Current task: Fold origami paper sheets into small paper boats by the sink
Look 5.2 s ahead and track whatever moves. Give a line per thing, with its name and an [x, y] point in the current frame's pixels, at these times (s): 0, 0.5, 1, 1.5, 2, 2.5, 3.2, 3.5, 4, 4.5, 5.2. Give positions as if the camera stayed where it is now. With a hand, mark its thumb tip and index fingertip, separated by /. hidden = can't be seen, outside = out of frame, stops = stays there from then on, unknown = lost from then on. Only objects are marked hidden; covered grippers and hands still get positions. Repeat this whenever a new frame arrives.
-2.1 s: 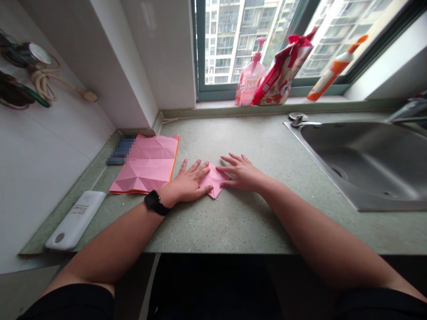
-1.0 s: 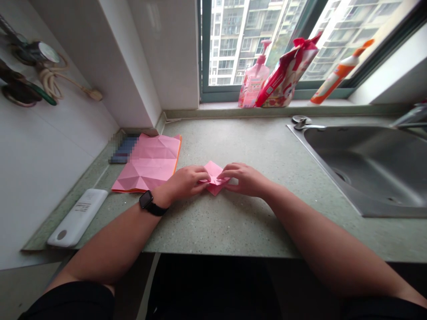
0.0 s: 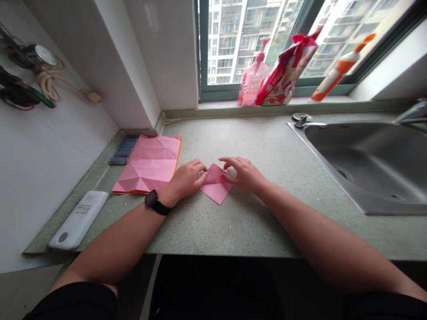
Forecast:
pink origami paper boat: [216, 184] [215, 185] [215, 185] [216, 184] [219, 183] [217, 183] [218, 183] [218, 182] [220, 163] [219, 169] [224, 167]
left hand: [206, 174]/[207, 176] [208, 178]/[209, 180] [210, 179]/[209, 178] [210, 180]/[209, 180] [207, 180]/[213, 179] [200, 181]/[206, 172] [206, 179]/[206, 173] [208, 176]/[209, 163] [204, 166]/[204, 168] [209, 172]/[206, 156] [206, 168]/[202, 169]
right hand: [223, 174]/[216, 163] [219, 176]/[216, 176] [214, 179]/[217, 175] [227, 178]/[223, 168] [217, 179]/[215, 173] [217, 179]/[214, 173] [219, 175]/[219, 169] [222, 171]/[221, 171] [224, 170]/[231, 147] [224, 170]/[219, 172] [223, 172]/[222, 159]

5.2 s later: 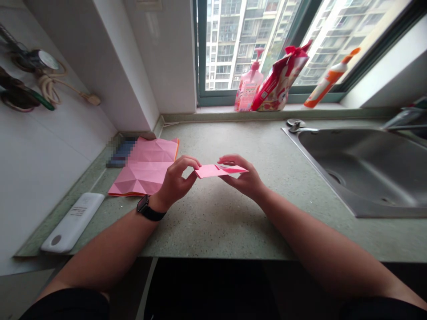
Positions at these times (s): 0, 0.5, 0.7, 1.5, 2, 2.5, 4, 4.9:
pink origami paper boat: [220, 170] [215, 170] [214, 172] [212, 177] [211, 181] [212, 180] [218, 179] [217, 178]
left hand: [202, 170]/[198, 171] [201, 172]/[204, 175] [200, 171]/[205, 175] [201, 183]/[205, 184] [206, 181]/[206, 184] [206, 178]/[205, 172] [211, 183]/[213, 181] [208, 185]/[213, 188]
right hand: [219, 174]/[218, 162] [223, 168]/[215, 169] [224, 169]/[215, 170] [218, 185]/[215, 184] [218, 181]/[223, 186] [218, 177]/[215, 171] [227, 181]/[224, 169] [214, 183]/[210, 175]

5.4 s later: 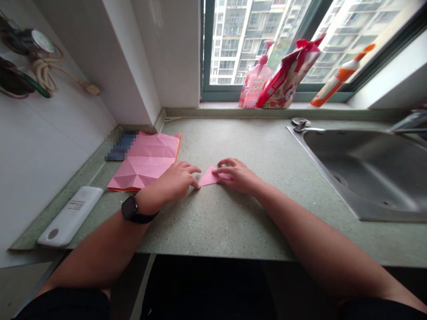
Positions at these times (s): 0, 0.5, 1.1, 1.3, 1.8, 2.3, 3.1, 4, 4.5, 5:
pink origami paper boat: [212, 177] [213, 175] [214, 169] [214, 169] [214, 164] [215, 164] [214, 177] stops
left hand: [188, 185]/[199, 191] [210, 184]/[206, 181] [208, 175]/[212, 167] [206, 169]/[211, 165] [203, 161]/[204, 158] [205, 164]/[203, 162] [208, 179]/[211, 174] [214, 188]/[212, 180] [208, 181]/[212, 180] [203, 179]/[213, 180]
right hand: [216, 181]/[211, 176] [216, 179]/[211, 175] [222, 172]/[217, 166] [224, 170]/[218, 155] [221, 169]/[223, 162] [226, 164]/[225, 162] [219, 179]/[216, 175] [215, 188]/[210, 175] [216, 187]/[212, 172] [218, 183]/[214, 172]

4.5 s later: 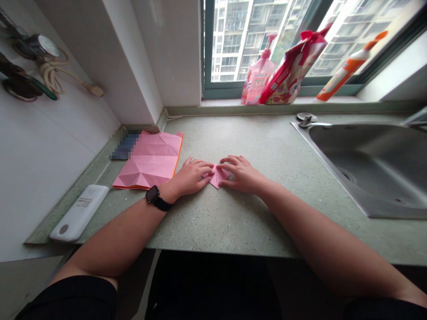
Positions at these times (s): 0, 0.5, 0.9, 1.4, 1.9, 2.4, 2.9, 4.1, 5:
pink origami paper boat: [218, 176] [217, 176] [218, 175] [216, 175] [218, 170] [218, 172] [216, 169] [221, 163] [221, 154]
left hand: [211, 179]/[215, 178] [206, 176]/[215, 178] [210, 177]/[215, 179] [213, 183]/[212, 164] [215, 177]/[211, 172] [214, 173]/[211, 173] [214, 171]/[211, 176] [209, 164]/[207, 163] [213, 174]/[210, 158]
right hand: [219, 184]/[215, 170] [221, 181]/[216, 170] [227, 170]/[224, 163] [222, 176]/[220, 170] [225, 167]/[224, 168] [222, 172]/[223, 176] [220, 175]/[217, 173] [233, 159]/[231, 159] [242, 150]/[242, 151]

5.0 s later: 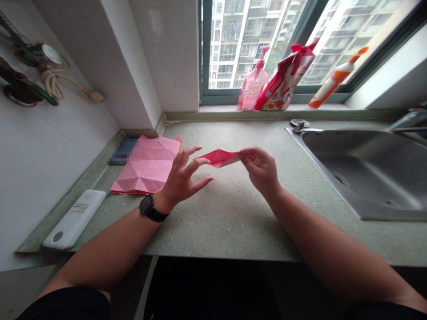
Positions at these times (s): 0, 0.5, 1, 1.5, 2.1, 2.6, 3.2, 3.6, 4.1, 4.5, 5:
pink origami paper boat: [220, 158] [216, 166] [218, 167] [216, 175] [215, 184] [214, 186] [214, 185] stops
left hand: [212, 178]/[209, 163] [205, 171]/[208, 165] [204, 173]/[208, 167] [211, 175]/[211, 170] [211, 178]/[211, 180] [210, 178]/[214, 173] [214, 190]/[212, 174] [214, 184]/[207, 170] [214, 185]/[207, 170] [215, 190]/[209, 167] [204, 168]/[197, 157]
right hand: [240, 155]/[240, 156] [232, 165]/[229, 166] [223, 171]/[223, 167] [224, 169]/[223, 168] [221, 176]/[218, 173] [218, 180]/[215, 177] [219, 190]/[212, 175] [220, 184]/[218, 182] [214, 197]/[214, 181] [217, 187]/[214, 173] [216, 188]/[212, 174]

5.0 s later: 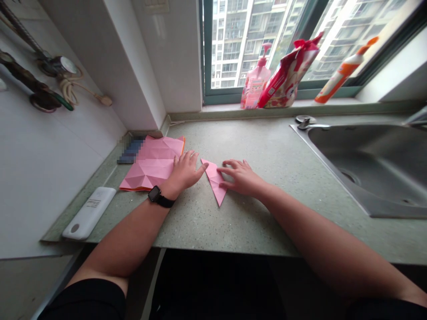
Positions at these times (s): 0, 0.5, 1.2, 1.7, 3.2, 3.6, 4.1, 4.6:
pink origami paper boat: [216, 180] [217, 179] [217, 179] [219, 174] [219, 175] [221, 176] [220, 176] [225, 175]
left hand: [206, 166]/[200, 156] [204, 177]/[212, 172] [216, 181]/[222, 167] [209, 176]/[212, 170] [211, 176]/[212, 174] [211, 176]/[214, 176] [209, 181]/[221, 179] [213, 177]/[217, 177]
right hand: [219, 185]/[215, 172] [217, 180]/[219, 170] [223, 173]/[221, 161] [230, 173]/[226, 173] [226, 177]/[222, 176] [224, 174]/[222, 174] stops

